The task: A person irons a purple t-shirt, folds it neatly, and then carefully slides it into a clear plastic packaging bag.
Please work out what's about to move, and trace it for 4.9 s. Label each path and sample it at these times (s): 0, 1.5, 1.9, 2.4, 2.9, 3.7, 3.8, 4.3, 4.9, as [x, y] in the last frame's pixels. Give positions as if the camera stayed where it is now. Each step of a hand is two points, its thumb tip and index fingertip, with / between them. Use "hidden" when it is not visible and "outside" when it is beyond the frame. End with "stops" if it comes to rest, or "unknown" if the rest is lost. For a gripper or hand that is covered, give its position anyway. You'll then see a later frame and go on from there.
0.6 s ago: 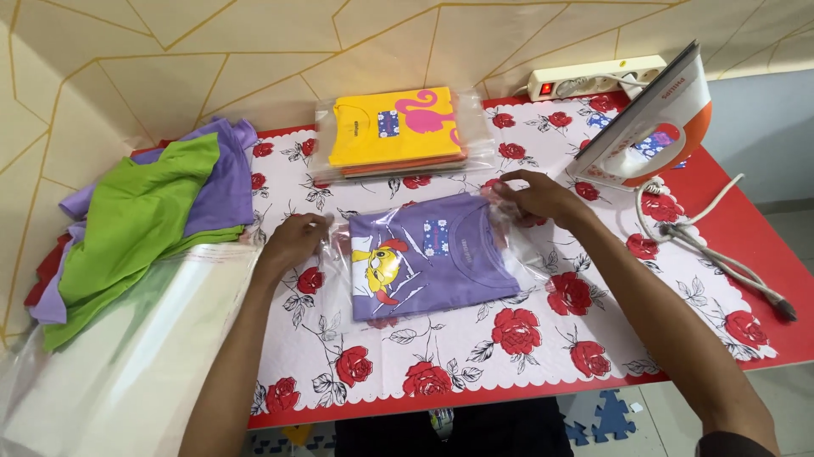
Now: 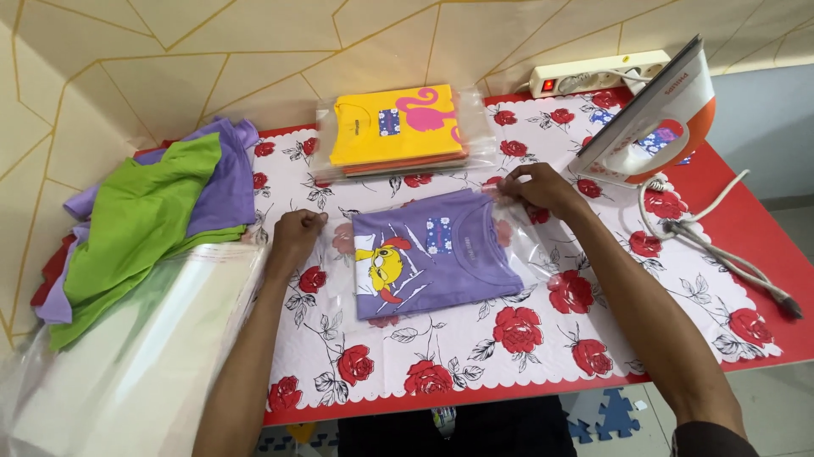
left hand: [323, 216]/[324, 221] [414, 270]/[400, 215] [415, 271]/[401, 216] unknown
right hand: [504, 182]/[507, 185] [427, 253]/[427, 210] [428, 253]/[426, 211] [429, 254]/[427, 212] [430, 240]/[431, 199] [417, 280]/[415, 226] [417, 280]/[414, 227] [441, 246]/[447, 199] [459, 214]/[465, 179]

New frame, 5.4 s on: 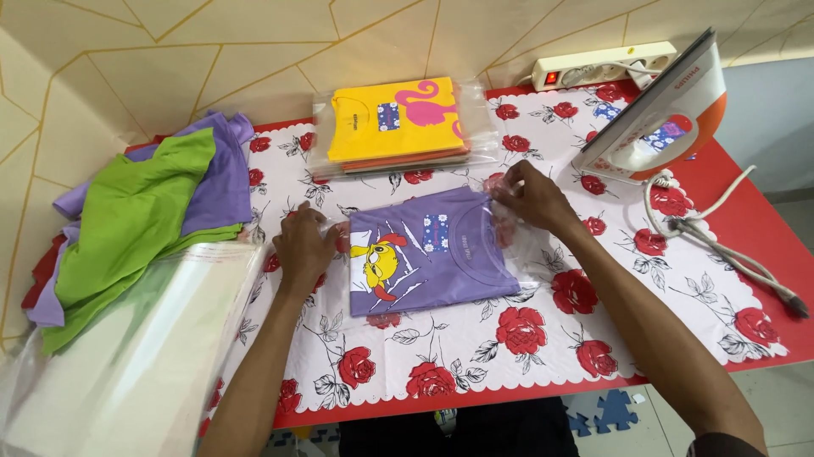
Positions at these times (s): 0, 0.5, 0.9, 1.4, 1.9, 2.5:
purple t-shirt in clear plastic bag: [429, 251] [429, 253] [424, 247] [402, 147] [400, 120] [401, 115]
left hand: [335, 226]/[323, 218] [331, 223]/[311, 222] [321, 236]/[312, 207] [300, 128]/[287, 107] [314, 104]/[300, 94] [311, 127]/[297, 114]
right hand: [495, 195]/[507, 181] [505, 204]/[515, 177] [522, 219]/[506, 174] [509, 121]/[507, 71] [487, 97]/[495, 64] [477, 104]/[480, 82]

